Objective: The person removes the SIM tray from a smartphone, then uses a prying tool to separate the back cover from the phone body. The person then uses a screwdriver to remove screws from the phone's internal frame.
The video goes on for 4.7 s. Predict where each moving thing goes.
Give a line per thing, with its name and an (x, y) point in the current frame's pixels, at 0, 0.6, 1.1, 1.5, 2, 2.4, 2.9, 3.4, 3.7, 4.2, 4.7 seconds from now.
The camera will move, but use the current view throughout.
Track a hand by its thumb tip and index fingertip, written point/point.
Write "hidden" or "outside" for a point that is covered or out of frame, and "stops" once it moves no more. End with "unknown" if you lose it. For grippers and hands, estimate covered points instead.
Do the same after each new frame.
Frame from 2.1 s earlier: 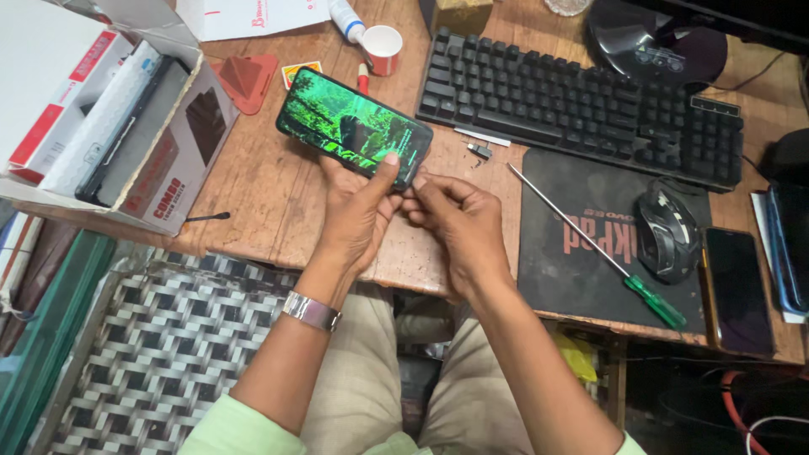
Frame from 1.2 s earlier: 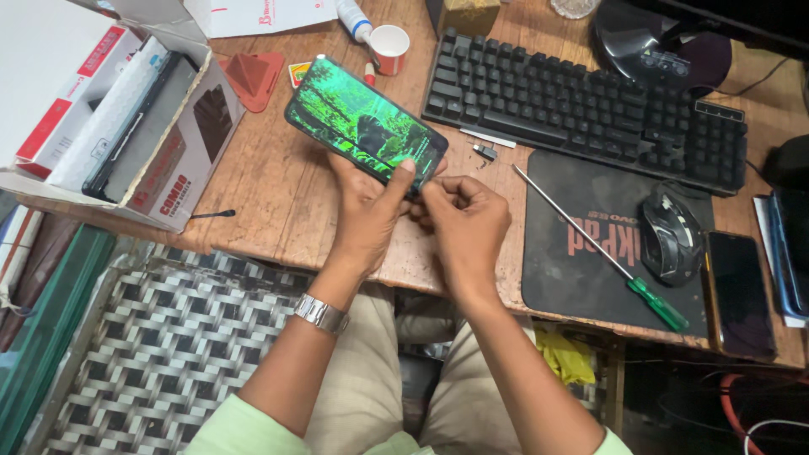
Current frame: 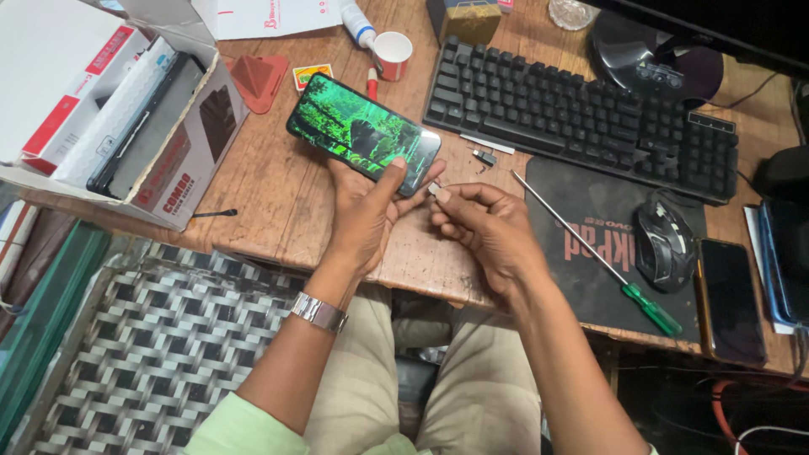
black smartphone: (363, 134) (319, 136) (322, 134) (325, 137) (326, 135) (326, 135) (322, 135) (342, 150) stops
small SIM tray: (434, 190) (415, 177) (421, 183) (422, 182) (423, 183) (422, 183) (431, 167) (434, 193) (432, 197) (433, 204) (440, 210)
left hand: (399, 162)/(364, 131) (372, 159)/(311, 134) (372, 159)/(314, 135) (373, 157)/(319, 132) (374, 161)/(318, 137) (375, 160)/(316, 135) (372, 164)/(323, 137) (387, 166)/(353, 165) (389, 168)/(346, 172) (395, 196)/(368, 173) (431, 208)/(428, 197)
right hand: (449, 198)/(445, 195) (423, 189)/(420, 177) (438, 191)/(430, 183) (433, 192)/(424, 175) (440, 188)/(428, 155) (435, 187)/(424, 148) (437, 176)/(437, 156) (443, 203)/(438, 181) (438, 205)/(441, 194) (443, 217)/(444, 199) (444, 224)/(448, 204)

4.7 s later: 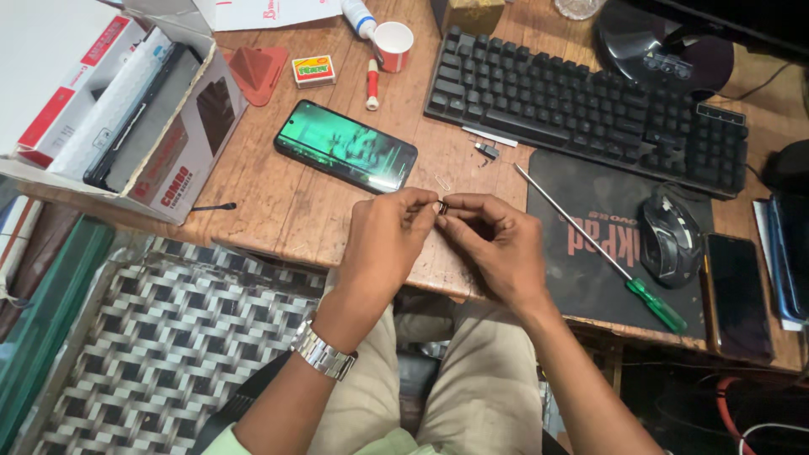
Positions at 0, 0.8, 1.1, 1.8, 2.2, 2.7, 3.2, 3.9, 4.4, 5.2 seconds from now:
tiny SIM card: hidden hidden hidden hidden hidden hidden hidden (426, 191) (421, 30) outside
left hand: (432, 205)/(429, 194) (433, 208)/(433, 198) (433, 209)/(434, 197) (436, 210)/(432, 202) (431, 215)/(432, 199) (431, 217)/(434, 194) (432, 204)/(428, 195) (419, 188)/(419, 182) (419, 198)/(419, 183) (414, 193)/(413, 174)
right hand: (445, 222)/(449, 202) (450, 222)/(450, 205) (455, 220)/(455, 201) (457, 211)/(453, 197) (456, 210)/(456, 198) (452, 208)/(454, 199) (454, 210)/(447, 194) (439, 197)/(434, 190) (431, 35)/(432, 24) outside

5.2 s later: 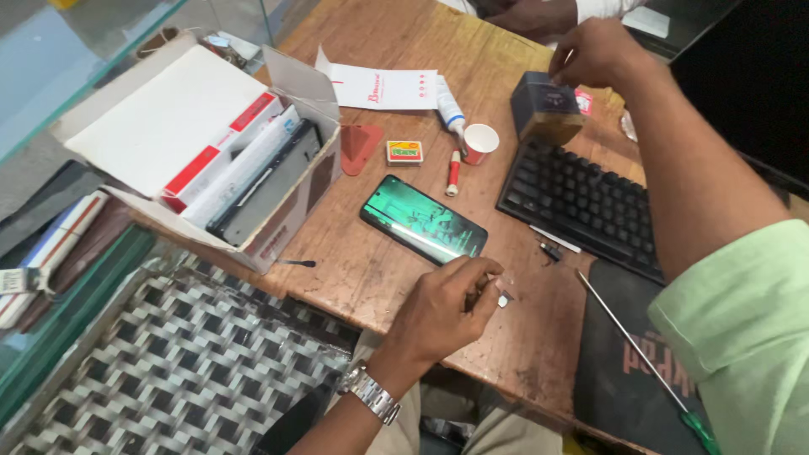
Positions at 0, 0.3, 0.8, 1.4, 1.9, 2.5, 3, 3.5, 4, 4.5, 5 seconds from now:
black smartphone: (423, 222) (423, 222) (423, 222) (423, 222) (423, 222) (442, 233) (499, 262) (488, 253) (488, 260) stops
small SIM tray: (503, 300) (503, 300) (503, 300) (515, 283) (510, 248) (522, 251) (534, 254) stops
tiny SIM card: (554, 76) (557, 98) (557, 98) hidden hidden hidden hidden hidden hidden hidden hidden
left hand: (497, 285)/(498, 268) (497, 284)/(497, 267) (462, 257)/(461, 236) (459, 260)/(446, 226) (436, 263)/(425, 235) (425, 244)/(411, 231) (534, 271)/(460, 215) (523, 271)/(455, 191) (524, 286)/(457, 191) (530, 320)/(455, 200) (519, 321)/(445, 202)
right hand: (564, 84)/(559, 68) (565, 75)/(558, 61) (549, 263)/(557, 221) (522, 283)/(524, 277) (511, 240)/(516, 222) (468, 291)/(517, 250) (514, 329)/(551, 329) (531, 354)/(582, 292) (534, 347)/(530, 313) (539, 358)/(540, 311) (532, 356)/(533, 313)

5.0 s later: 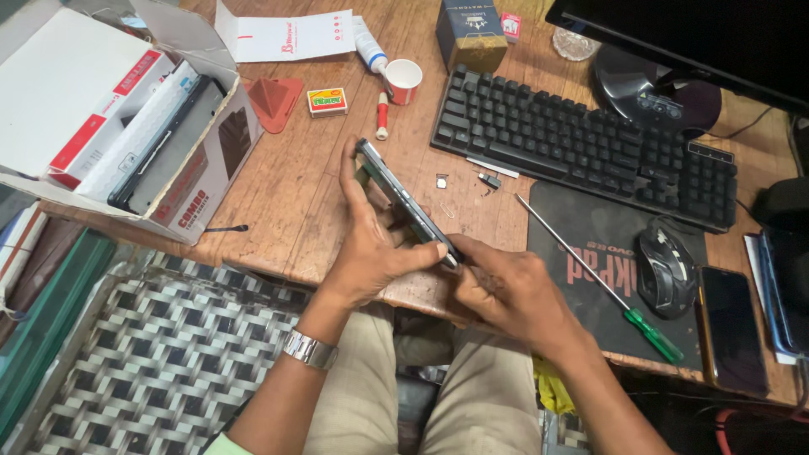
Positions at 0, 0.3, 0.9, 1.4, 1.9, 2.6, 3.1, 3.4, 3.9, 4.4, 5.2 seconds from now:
black smartphone: (407, 203) (402, 205) (390, 206) (389, 208) (385, 214) (392, 213) (392, 212) (391, 211) (407, 217) (436, 214) (441, 215)
left hand: (437, 250)/(351, 145) (430, 252)/(345, 145) (398, 246)/(353, 151) (398, 245)/(361, 157) (389, 252)/(373, 163) (387, 251)/(378, 163) (388, 250)/(386, 172) (386, 250)/(399, 180) (426, 262)/(362, 138) (434, 273)/(428, 136) (418, 272)/(428, 148)
right hand: (456, 282)/(452, 240) (452, 278)/(445, 239) (450, 271)/(447, 236) (449, 276)/(442, 243) (444, 277)/(442, 243) (461, 275)/(444, 241) (453, 288)/(442, 249) (449, 287)/(444, 250) (473, 271)/(454, 230) (479, 203)/(480, 158) (494, 210)/(490, 193)

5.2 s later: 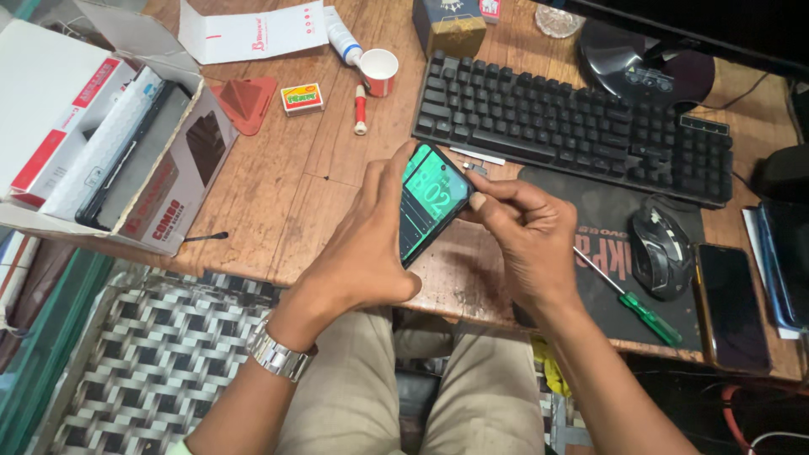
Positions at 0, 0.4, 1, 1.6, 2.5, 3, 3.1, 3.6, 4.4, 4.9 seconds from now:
black smartphone: (423, 209) (423, 213) (404, 219) (395, 230) (397, 241) (395, 236) (395, 236) (387, 204) (276, 172) (265, 196)
dark phone back cover: hidden hidden hidden hidden hidden hidden hidden (417, 243) (403, 219) (380, 216)
left hand: (404, 268)/(404, 139) (400, 270)/(412, 145) (378, 266)/(437, 158) (375, 269)/(439, 188) (361, 262)/(426, 205) (364, 257)/(422, 203) (362, 252)/(424, 203) (373, 263)/(411, 163) (287, 234)/(302, 128) (220, 200)/(291, 152)
right hand: (479, 199)/(474, 182) (484, 201)/(476, 196) (479, 226)/(468, 193) (473, 237)/(459, 192) (473, 229)/(467, 231) (473, 222)/(462, 219) (475, 222)/(464, 220) (486, 226)/(475, 220) (480, 229)/(470, 219) (425, 183)/(424, 163)

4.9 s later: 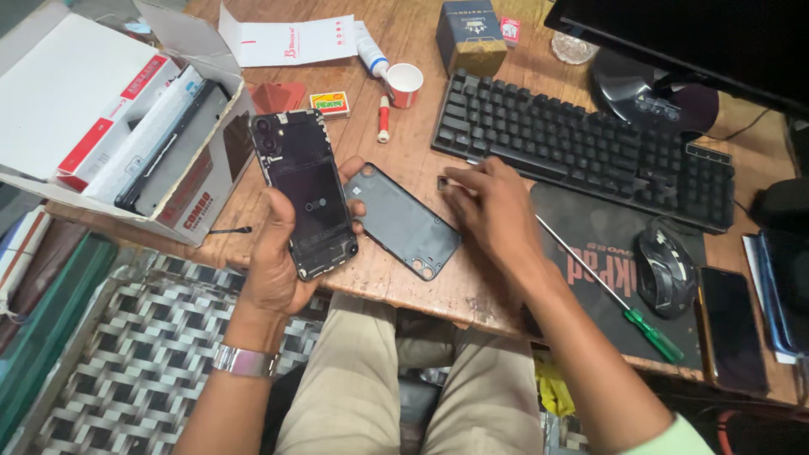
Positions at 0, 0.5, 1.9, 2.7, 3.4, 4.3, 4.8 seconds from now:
black smartphone: (305, 192) (278, 204) (267, 209) (279, 208) (291, 206) (279, 207) (270, 208)
dark phone back cover: (402, 221) (402, 221) (434, 196) (432, 195) (430, 200) (444, 201) (444, 201)
small SIM tray: (442, 182) (435, 196) (447, 206) hidden hidden (448, 207) (448, 207)
left hand: (267, 192)/(328, 154) (254, 195)/(323, 167) (256, 203)/(312, 178) (266, 195)/(326, 180) (278, 189)/(327, 177) (263, 193)/(317, 180) (255, 191)/(313, 179)
right hand: (448, 191)/(448, 173) (434, 197)/(439, 194) (427, 233)/(457, 199) (430, 198)/(436, 190) (437, 203)/(442, 195) (339, 181)/(338, 175) (335, 183)/(341, 177)

